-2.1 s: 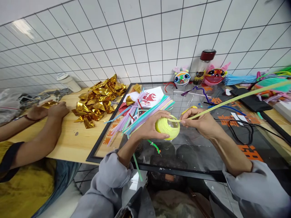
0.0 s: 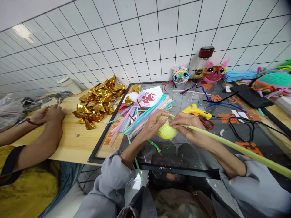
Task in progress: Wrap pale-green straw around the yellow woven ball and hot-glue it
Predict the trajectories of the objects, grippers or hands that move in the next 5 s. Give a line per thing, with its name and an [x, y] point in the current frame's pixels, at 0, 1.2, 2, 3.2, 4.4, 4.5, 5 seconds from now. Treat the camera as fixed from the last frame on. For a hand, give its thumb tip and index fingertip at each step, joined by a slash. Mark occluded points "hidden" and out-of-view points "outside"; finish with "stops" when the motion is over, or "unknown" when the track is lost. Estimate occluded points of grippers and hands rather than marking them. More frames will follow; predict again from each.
long pale-green straw: [230, 144] [227, 101] [199, 98] [195, 97] stops
left hand: [167, 118]/[172, 117] [168, 120]/[170, 118] [167, 121]/[169, 119] [166, 121]/[165, 121] [165, 121]/[168, 118] stops
right hand: [173, 125]/[169, 128] [177, 123]/[182, 123] [172, 124]/[178, 124] [170, 124]/[176, 120] [170, 125]/[174, 118] stops

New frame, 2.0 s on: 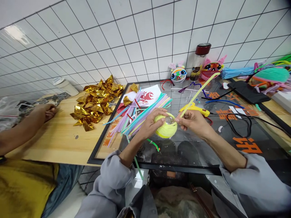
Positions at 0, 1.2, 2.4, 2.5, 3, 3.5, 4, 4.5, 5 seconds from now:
right hand: [170, 122]/[176, 122] [169, 123]/[174, 118] stops

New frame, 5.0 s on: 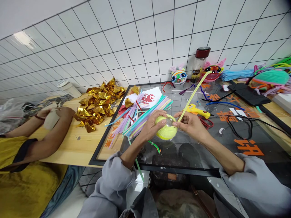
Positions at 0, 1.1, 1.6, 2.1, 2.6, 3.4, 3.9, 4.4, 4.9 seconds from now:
long pale-green straw: [192, 96] [191, 97] [192, 98] [191, 98] [207, 107] [202, 125] [201, 125] [198, 124] [199, 125]
left hand: [166, 120]/[167, 118] [171, 128]/[167, 119] [171, 129]/[167, 119] [172, 129]/[167, 119] [172, 128]/[168, 118] [171, 127]/[169, 117] [172, 127]/[169, 118] [171, 127]/[169, 117] [170, 128]/[168, 117]
right hand: [169, 125]/[174, 118] [170, 125]/[174, 119] [170, 125]/[175, 120] [169, 125]/[175, 120] [179, 126]/[184, 136] [176, 121]/[165, 121] [175, 120]/[164, 119] [172, 119]/[161, 117] [172, 122]/[160, 125]

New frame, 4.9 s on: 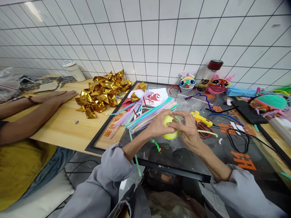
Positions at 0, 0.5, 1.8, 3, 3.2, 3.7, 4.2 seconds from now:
right hand: [177, 124]/[165, 125] [184, 121]/[173, 117] [180, 121]/[171, 117] [179, 121]/[172, 115] [179, 122]/[170, 116] [177, 126]/[168, 121] [176, 130]/[169, 126]

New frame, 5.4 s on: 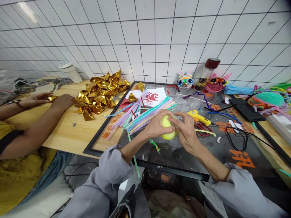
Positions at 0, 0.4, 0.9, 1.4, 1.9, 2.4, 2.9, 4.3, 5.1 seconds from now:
long pale-green straw: [200, 131] [198, 130] [198, 129] [201, 130] [199, 130] [204, 133] [202, 134] [205, 167] [205, 170]
left hand: [173, 128]/[172, 119] [174, 129]/[172, 119] [176, 130]/[172, 116] [174, 130]/[173, 110] [177, 131]/[172, 109] [174, 128]/[170, 111] [173, 128]/[170, 119] [165, 126]/[169, 114] [171, 134]/[172, 115]
right hand: [176, 124]/[166, 119] [173, 129]/[164, 120] [173, 129]/[164, 118] [175, 122]/[171, 117] [171, 129]/[161, 123] [179, 124]/[170, 117] [175, 124]/[169, 118] [164, 153]/[162, 155] [168, 131]/[172, 111]

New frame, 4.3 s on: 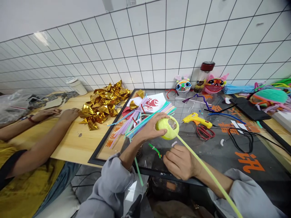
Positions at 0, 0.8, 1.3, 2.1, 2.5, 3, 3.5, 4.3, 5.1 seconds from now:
long pale-green straw: [209, 172] [209, 175] [196, 174] [202, 167] [192, 171] [193, 168] [196, 168] [196, 164] [218, 122]
left hand: [166, 131]/[170, 119] [172, 139]/[172, 119] [174, 141]/[173, 119] [171, 132]/[171, 115] [169, 136]/[170, 118] stops
right hand: [166, 159]/[165, 161] [170, 136]/[173, 116] [170, 138]/[170, 116] [167, 136]/[164, 114] [168, 137]/[165, 116] [168, 139]/[163, 117] [168, 137]/[166, 116] [168, 134]/[164, 123] [171, 125]/[169, 125]

